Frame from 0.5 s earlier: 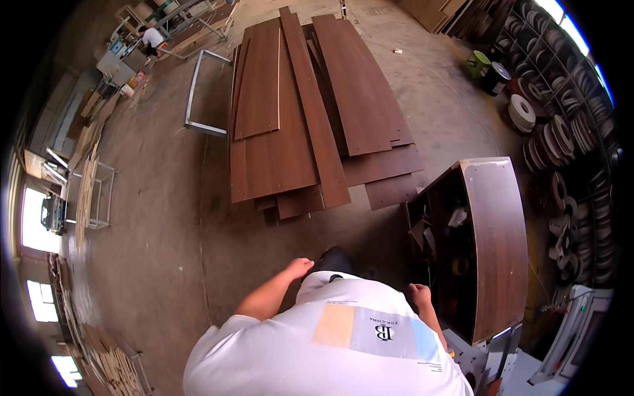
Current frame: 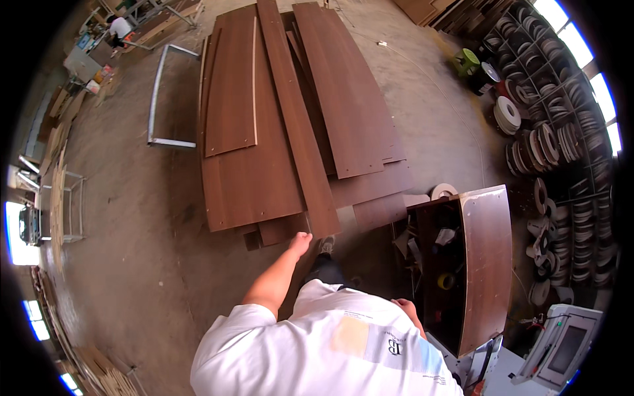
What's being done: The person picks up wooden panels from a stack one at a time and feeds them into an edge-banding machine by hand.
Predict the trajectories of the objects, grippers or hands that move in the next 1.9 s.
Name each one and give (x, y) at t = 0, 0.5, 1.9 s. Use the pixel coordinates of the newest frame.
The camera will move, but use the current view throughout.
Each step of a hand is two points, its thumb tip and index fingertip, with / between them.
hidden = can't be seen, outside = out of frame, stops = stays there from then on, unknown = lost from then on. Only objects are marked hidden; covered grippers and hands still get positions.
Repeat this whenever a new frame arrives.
long narrow brown wooden panel: (292, 107) (296, 108) (429, 260)
left hand: (311, 235)/(309, 238) (321, 220)/(320, 227) (391, 218)/(395, 221)
right hand: (391, 301)/(392, 305) (383, 282)/(382, 284) outside

